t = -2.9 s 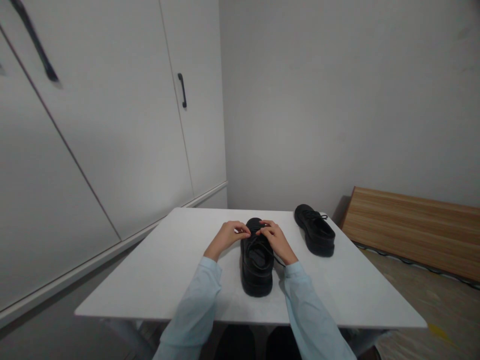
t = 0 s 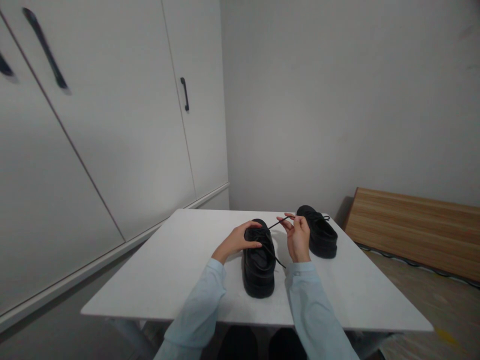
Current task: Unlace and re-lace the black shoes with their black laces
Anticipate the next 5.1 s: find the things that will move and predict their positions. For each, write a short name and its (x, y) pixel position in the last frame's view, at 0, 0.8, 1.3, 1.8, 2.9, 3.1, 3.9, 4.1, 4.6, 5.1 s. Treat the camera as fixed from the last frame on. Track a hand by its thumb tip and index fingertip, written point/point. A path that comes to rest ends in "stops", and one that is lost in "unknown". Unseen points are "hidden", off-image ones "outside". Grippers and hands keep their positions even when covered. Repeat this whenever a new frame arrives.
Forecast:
black shoelace: (265, 231) (266, 232) (264, 232) (265, 233) (263, 234) stops
left hand: (261, 246)/(261, 227) (262, 245)/(263, 232) (264, 238)/(265, 239) (266, 239)/(266, 239) (263, 231)/(262, 233) (254, 220)/(254, 223) (233, 212)/(235, 217) (235, 213)/(235, 218) (251, 221)/(249, 225) (257, 229)/(255, 231)
right hand: (297, 215)/(294, 220) (306, 215)/(302, 219) (272, 226)/(272, 230) (270, 229)/(271, 233) (264, 242)/(264, 224) (263, 243)/(263, 225) (263, 243)/(262, 227) (263, 243)/(262, 227) (267, 226)/(268, 229) (266, 229)/(267, 231)

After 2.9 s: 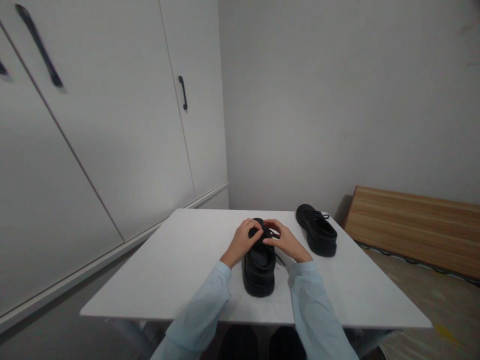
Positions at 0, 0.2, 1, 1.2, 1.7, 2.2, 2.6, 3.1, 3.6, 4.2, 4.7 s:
left hand: (262, 231)/(261, 232) (253, 220)/(253, 223) (233, 211)/(234, 216) (234, 212)/(235, 217) (251, 221)/(249, 224) (257, 228)/(254, 230) (250, 227)/(248, 231) (249, 227)/(247, 233) (258, 228)/(257, 228) (257, 228)/(256, 231) (255, 224)/(254, 227)
right hand: (263, 241)/(263, 223) (263, 242)/(263, 224) (263, 242)/(262, 226) (263, 242)/(262, 226) (267, 225)/(267, 228) (265, 228)/(267, 230) (270, 229)/(271, 232) (268, 229)/(271, 234) (266, 226)/(268, 228) (267, 227)/(270, 233) (268, 227)/(270, 228)

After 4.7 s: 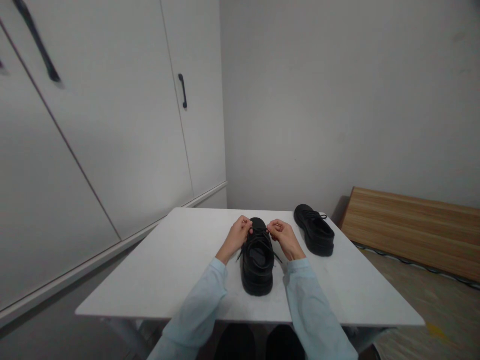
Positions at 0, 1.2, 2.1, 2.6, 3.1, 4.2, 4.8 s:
left hand: (253, 223)/(252, 227) (248, 229)/(247, 233) (256, 228)/(256, 225) (263, 233)/(259, 234) (258, 231)/(254, 234) (254, 228)/(253, 232) (249, 237)/(246, 240)
right hand: (266, 226)/(268, 227) (269, 233)/(273, 239) (269, 225)/(269, 226) (263, 229)/(266, 232) (267, 227)/(270, 233) (268, 230)/(272, 234) (272, 238)/(277, 242)

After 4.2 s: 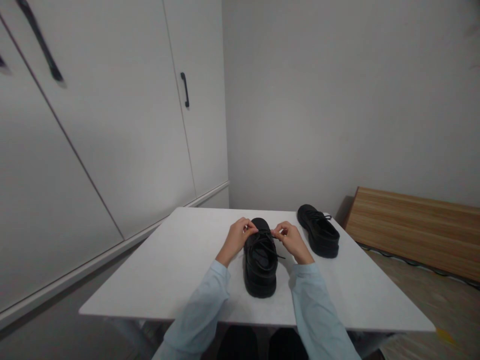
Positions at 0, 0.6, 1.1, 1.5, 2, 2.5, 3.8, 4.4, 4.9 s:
left hand: (256, 228)/(255, 232) (251, 237)/(248, 240) (249, 238)/(246, 242) (252, 238)/(248, 241) (254, 237)/(249, 240) (258, 227)/(258, 226) (267, 234)/(262, 234) (263, 230)/(261, 231) (253, 221)/(252, 224)
right hand: (270, 230)/(274, 234) (274, 238)/(279, 243) (275, 239)/(280, 244) (271, 235)/(269, 228) (257, 244)/(257, 242) (262, 231)/(262, 232) (264, 228)/(263, 228) (265, 228)/(264, 230) (270, 224)/(270, 227)

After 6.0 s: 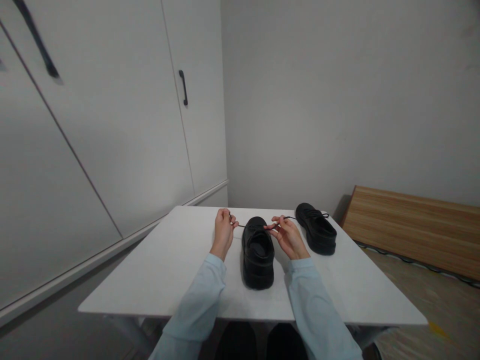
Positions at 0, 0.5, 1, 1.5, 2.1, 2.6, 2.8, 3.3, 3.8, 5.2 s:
left hand: (229, 206)/(229, 215) (227, 209)/(227, 218) (243, 217)/(242, 221) (257, 233)/(253, 232) (256, 230)/(253, 232) (257, 232)/(254, 232) (258, 233)/(255, 231) (248, 230)/(250, 235) (254, 229)/(257, 227) (260, 231)/(258, 231)
right hand: (280, 217)/(278, 222) (274, 220)/(275, 228) (276, 221)/(279, 221) (262, 233)/(267, 235) (269, 231)/(270, 246) (265, 233)/(258, 230) (263, 230)/(258, 228) stops

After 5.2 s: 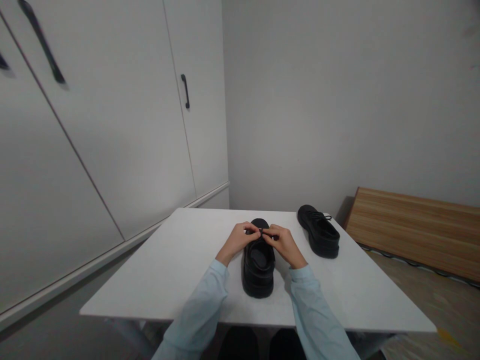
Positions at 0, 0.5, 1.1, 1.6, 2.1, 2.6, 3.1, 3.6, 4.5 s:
left hand: (261, 234)/(260, 234) (260, 234)/(260, 234) (256, 235)/(256, 237) (259, 235)/(255, 238) (259, 233)/(252, 237) (256, 236)/(249, 241) (251, 239)/(247, 243) (250, 227)/(248, 235) (243, 233)/(243, 235)
right hand: (262, 235)/(258, 235) (263, 235)/(262, 235) (268, 236)/(268, 237) (267, 234)/(270, 239) (266, 234)/(272, 239) (268, 239)/(277, 242) (269, 241)/(278, 243) (267, 233)/(271, 235) (253, 281)/(252, 276)

